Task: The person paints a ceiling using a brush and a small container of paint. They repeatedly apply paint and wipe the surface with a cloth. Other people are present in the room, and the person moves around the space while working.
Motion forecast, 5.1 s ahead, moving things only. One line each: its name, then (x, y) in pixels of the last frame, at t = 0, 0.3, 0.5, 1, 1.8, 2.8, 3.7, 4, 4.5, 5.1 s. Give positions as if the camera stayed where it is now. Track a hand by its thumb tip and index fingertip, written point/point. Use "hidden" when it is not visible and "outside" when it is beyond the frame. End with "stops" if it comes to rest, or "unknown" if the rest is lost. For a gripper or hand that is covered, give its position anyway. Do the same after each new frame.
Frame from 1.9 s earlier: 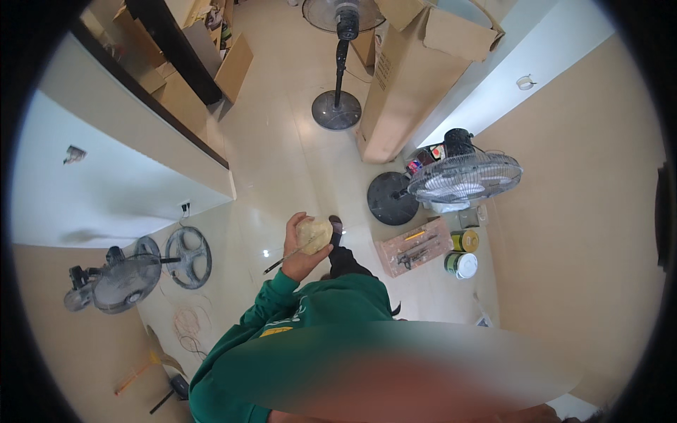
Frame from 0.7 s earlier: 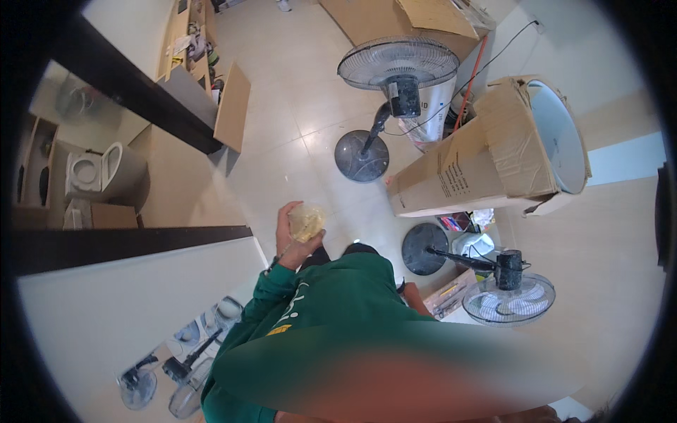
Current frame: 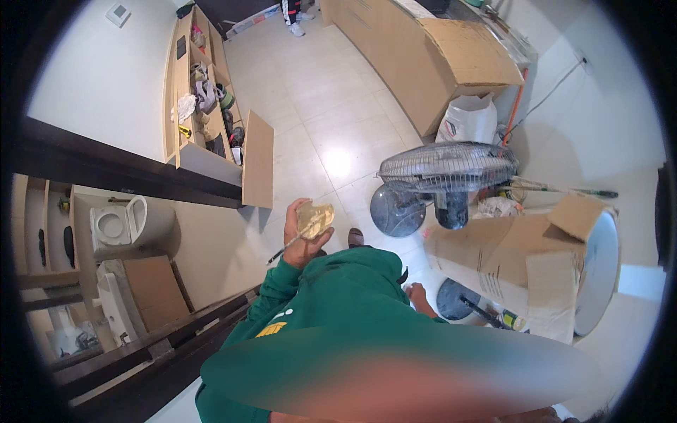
small clear cup of cream paint: (314, 220) (311, 164) (306, 124) (298, 58) (308, 3) outside outside outside outside outside
thin paintbrush: (290, 244) (282, 181) (279, 137) (277, 63) (288, 7) outside outside outside outside outside
white cloth: hidden hidden hidden hidden (378, 61) outside outside stops
left hand: (334, 233)/(310, 202) (324, 176)/(307, 147) (316, 136)/(304, 113) (305, 65)/(299, 49) (316, 5)/outside outside outside outside outside outside
right hand: (406, 288)/(410, 291) (399, 263)/(402, 270) (387, 257)/(388, 269) (363, 204)/(364, 213) (381, 49)/(385, 57) outside outside outside outside outside

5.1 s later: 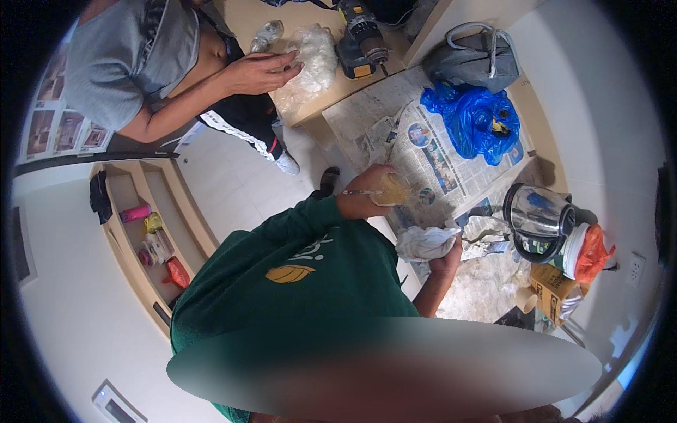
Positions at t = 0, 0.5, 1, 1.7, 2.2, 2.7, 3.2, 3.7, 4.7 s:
small clear cup of cream paint: (389, 189) (406, 193) stops
thin paintbrush: (361, 192) (381, 198) (380, 211) (380, 209) (381, 205) stops
left hand: (389, 211)/(394, 170) (409, 211)/(408, 177) stops

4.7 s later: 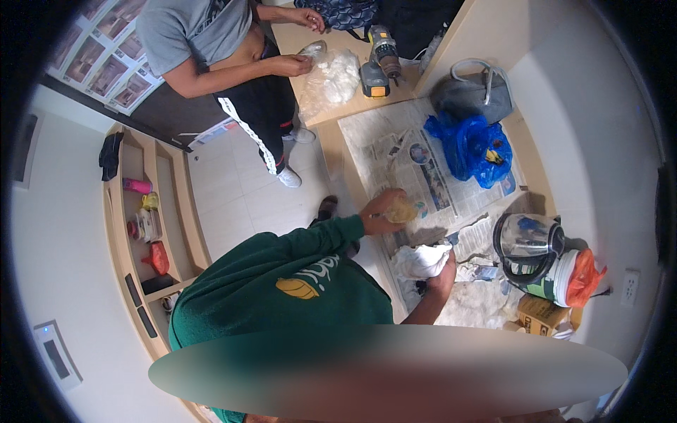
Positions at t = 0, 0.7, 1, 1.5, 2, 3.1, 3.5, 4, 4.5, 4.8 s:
small clear cup of cream paint: (400, 210) (400, 210) (401, 211) (401, 210) (401, 212) (397, 212) (400, 208) (435, 245) (418, 342) (396, 386)
thin paintbrush: (378, 215) (378, 216) (379, 216) (380, 216) (378, 216) (373, 203) (371, 197) (426, 220) (425, 321) (408, 371)
white cloth: (421, 261) (420, 261) (420, 261) (422, 260) (421, 261) (421, 261) (415, 254) (407, 319) (358, 356) (342, 363)
left hand: (401, 226)/(404, 194) (400, 225)/(404, 194) (400, 226)/(404, 194) (401, 227)/(405, 194) (401, 227)/(404, 195) (399, 225)/(403, 198) (395, 226)/(409, 200) (420, 255)/(448, 248) (398, 345)/(425, 348) (379, 386)/(403, 391)
right hand: (451, 247)/(439, 240) (445, 248)/(437, 244) (445, 248)/(437, 243) (447, 251)/(439, 244) (453, 250)/(440, 242) (437, 253)/(435, 247) (444, 246)/(439, 241) (407, 343)/(418, 334) (354, 372)/(364, 367) (339, 378)/(347, 374)

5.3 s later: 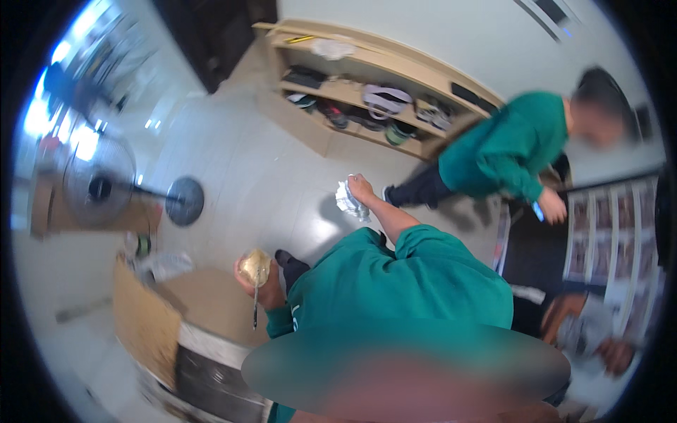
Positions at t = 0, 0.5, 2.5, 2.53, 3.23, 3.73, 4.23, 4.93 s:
small clear cup of cream paint: (253, 268) (212, 198) (215, 84) (215, 84) (219, 80) (212, 88) (224, 127) (240, 156)
thin paintbrush: (256, 299) (193, 223) (189, 89) (189, 89) (194, 83) (185, 93) (195, 127) (208, 152)
white cloth: (350, 201) hidden (289, 226) (289, 225) (289, 235) (288, 243) (288, 273) (296, 312)
left hand: (273, 261)/(239, 257) (230, 203)/(210, 182) (219, 95)/(221, 74) (220, 95)/(222, 73) (223, 92)/(226, 71) (218, 100)/(220, 77) (228, 143)/(233, 114) (244, 178)/(251, 143)
right hand: (349, 178)/(355, 179) (358, 277)/(363, 276) (295, 215)/(302, 224) (296, 213)/(303, 222) (266, 240)/(265, 239) (297, 236)/(302, 241) (294, 261)/(303, 279) (298, 309)/(312, 311)

